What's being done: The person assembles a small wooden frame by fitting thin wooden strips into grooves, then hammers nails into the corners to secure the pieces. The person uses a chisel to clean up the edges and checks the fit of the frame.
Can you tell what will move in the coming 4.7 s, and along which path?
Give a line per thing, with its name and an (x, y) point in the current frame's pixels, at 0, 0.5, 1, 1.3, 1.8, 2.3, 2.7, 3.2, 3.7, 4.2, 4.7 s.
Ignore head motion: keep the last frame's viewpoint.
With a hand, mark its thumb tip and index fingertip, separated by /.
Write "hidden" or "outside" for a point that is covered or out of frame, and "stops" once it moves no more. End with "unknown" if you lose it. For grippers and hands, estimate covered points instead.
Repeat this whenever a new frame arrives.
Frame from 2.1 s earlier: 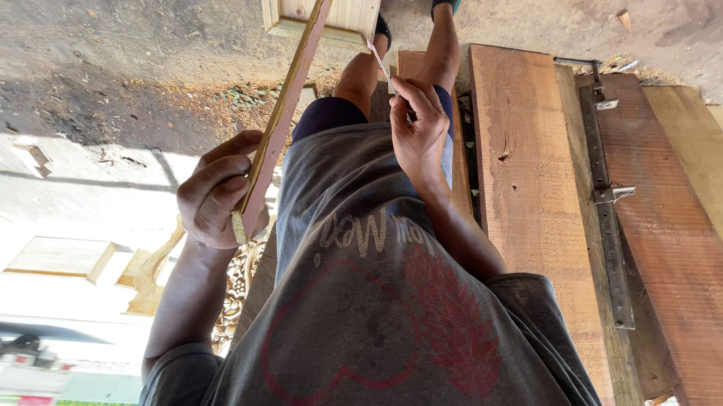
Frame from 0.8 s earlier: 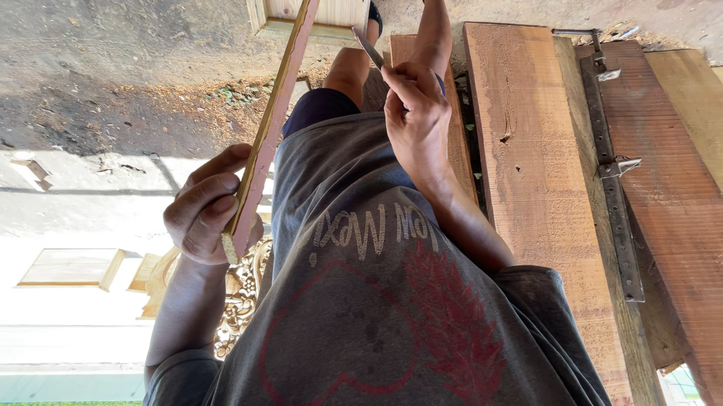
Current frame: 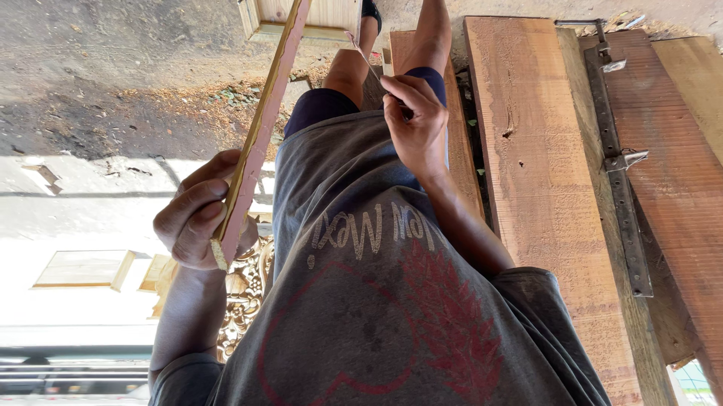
thin wooden molding strip: (264, 126) (270, 128) (271, 126) (271, 126) (270, 121) (264, 131) (263, 132) (265, 130) (233, 152) (610, 31) hidden
small knife: (372, 69) (373, 79) (370, 77) (367, 73) (369, 76) (378, 52) (373, 52) (376, 57) (489, 48) outside outside
left hand: (254, 208)/(227, 200) (255, 207)/(231, 199) (254, 210)/(230, 200) (251, 207)/(231, 196) (251, 204)/(230, 198) (250, 192)/(227, 196) (256, 197)/(229, 198) (247, 193)/(226, 194) (209, 236)/(166, 225) (493, 151)/(471, 127) unknown
right hand: (388, 96)/(385, 79) (385, 97)/(381, 82) (380, 106)/(376, 90) (380, 105)/(377, 85) (378, 98)/(374, 80) (407, 69)/(394, 58) (402, 64)/(387, 54) (401, 72)/(392, 66) (495, 66)/(494, 47) outside outside

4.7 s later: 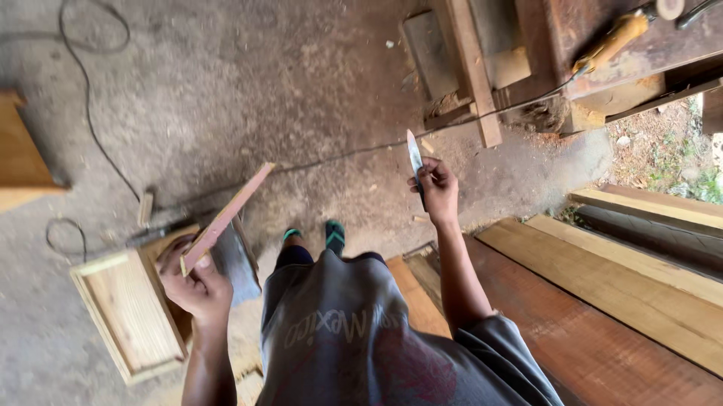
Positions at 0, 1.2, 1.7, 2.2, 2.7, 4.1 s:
thin wooden molding strip: (227, 217) outside outside outside outside (168, 278)
small knife: (417, 166) outside outside outside hidden hidden
left hand: (203, 253)/(180, 247) outside outside outside outside (170, 292)/(153, 295)
right hand: (423, 169)/(421, 162) outside outside outside outside (146, 218)/(138, 215)

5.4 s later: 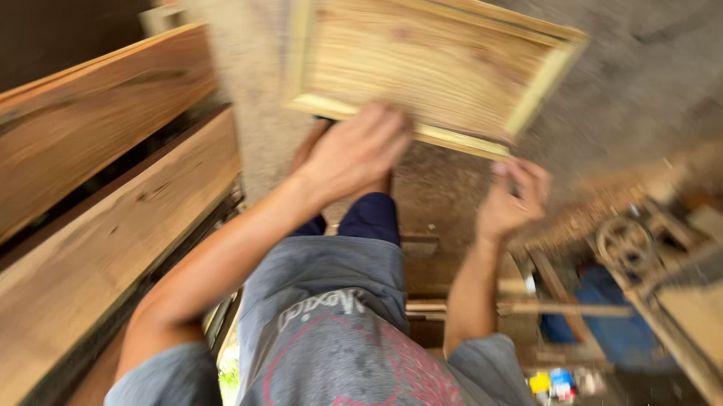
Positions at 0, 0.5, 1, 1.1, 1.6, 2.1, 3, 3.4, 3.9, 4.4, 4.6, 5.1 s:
thin wooden molding strip: (411, 131) (417, 125) (417, 121) (420, 121) (404, 121) (398, 122) (394, 121) (405, 124) stops
left hand: (393, 151)/(408, 122) (390, 142)/(414, 110) (393, 132)/(416, 105) (393, 133)/(416, 106) (320, 127)/(309, 70) (315, 122)/(299, 71) (312, 116)/(297, 68) (342, 141)/(338, 92) (377, 132)/(391, 103) (374, 130)/(382, 113) (373, 128)/(378, 110) (371, 130)/(382, 102)
right hand: (503, 162)/(512, 161) (498, 156)/(518, 157) (480, 163)/(498, 162) (477, 164)/(494, 164) (466, 156)/(507, 137) (466, 146)/(501, 121) (467, 140)/(487, 127) (481, 171)/(555, 154) (486, 153)/(517, 125) (484, 143)/(504, 117) stops

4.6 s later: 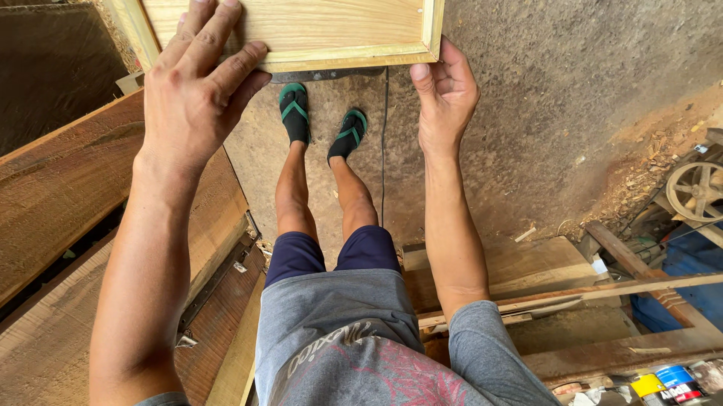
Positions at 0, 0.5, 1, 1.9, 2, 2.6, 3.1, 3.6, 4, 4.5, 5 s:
left hand: (265, 78)/(259, 51) (263, 81)/(255, 37) (255, 75)/(239, 30) (281, 103)/(251, 56) (286, 122)/(264, 94) (251, 73)/(265, 58) (262, 67)/(273, 54) (323, 139)/(326, 121) (506, 288)/(516, 272) outside/(592, 405) outside
right hand: (417, 67)/(434, 36) (418, 66)/(437, 32) (422, 63)/(436, 36) (423, 58)/(438, 31) (420, 58)/(438, 33) (424, 59)/(441, 37) (432, 58)/(444, 36) (445, 202)/(443, 182) (537, 359)/(518, 291) outside outside

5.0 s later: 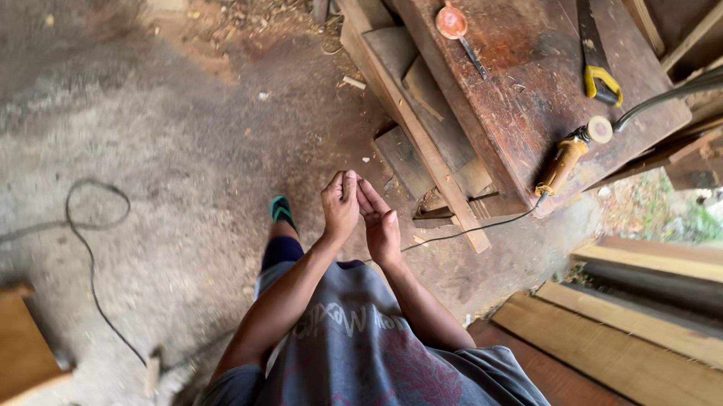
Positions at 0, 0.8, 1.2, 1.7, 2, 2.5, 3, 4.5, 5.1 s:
claw hammer: hidden outside outside outside outside outside outside (195, 197) (133, 356)
small nails: hidden hidden hidden hidden hidden hidden outside (297, 238) outside
left hand: (349, 173)/(358, 181) (350, 34)/(362, 15) outside outside outside outside outside (299, 244)/(302, 249) outside
right hand: (393, 214)/(364, 184) (378, 20)/(365, 26) outside outside outside outside outside (186, 176)/(208, 171) (145, 346)/(156, 335)

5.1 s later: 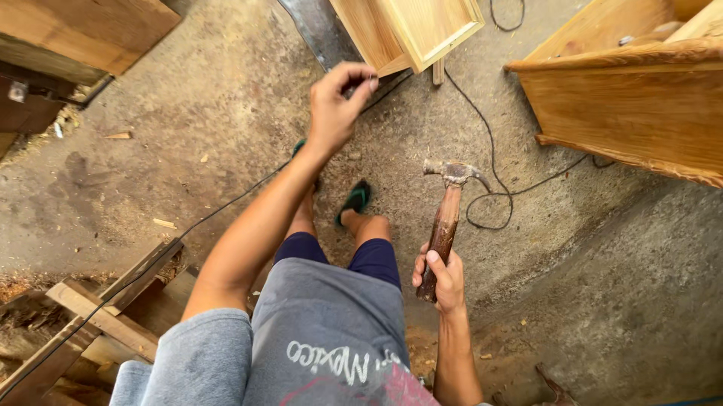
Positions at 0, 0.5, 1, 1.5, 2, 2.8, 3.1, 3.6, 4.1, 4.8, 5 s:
thin wooden molding strip: (398, 30) (398, 30) (398, 30) (398, 30) (398, 30) (371, 18) (370, 13) (375, 28) (373, 38) (361, 7) (360, 3)
claw hammer: (445, 226) (479, 159) (472, 123) (435, 76) (440, 77) (478, 137) (475, 137) (457, 143) (450, 147) (443, 141) (444, 139)
small nails: (371, 79) (405, 29) (410, 25) (409, 24) (408, 23) hidden hidden hidden hidden hidden hidden
left hand: (374, 82)/(373, 74) (403, 34)/(404, 4) (406, 33)/outside (402, 37)/outside (403, 34)/outside (381, 17)/(382, 21) (387, 15)/(383, 22) (378, 19)/(382, 21) (371, 23)/(380, 31) (378, 12)/(377, 21) (379, 12)/(375, 23)
right hand: (432, 255)/(424, 251) (465, 195)/(460, 197) (452, 168)/(455, 170) (423, 128)/(442, 120) (420, 124)/(438, 117) (447, 168)/(443, 176) (443, 166)/(439, 173) (422, 167)/(419, 171) (415, 168)/(411, 173) (408, 162)/(404, 166) (408, 160)/(405, 165)

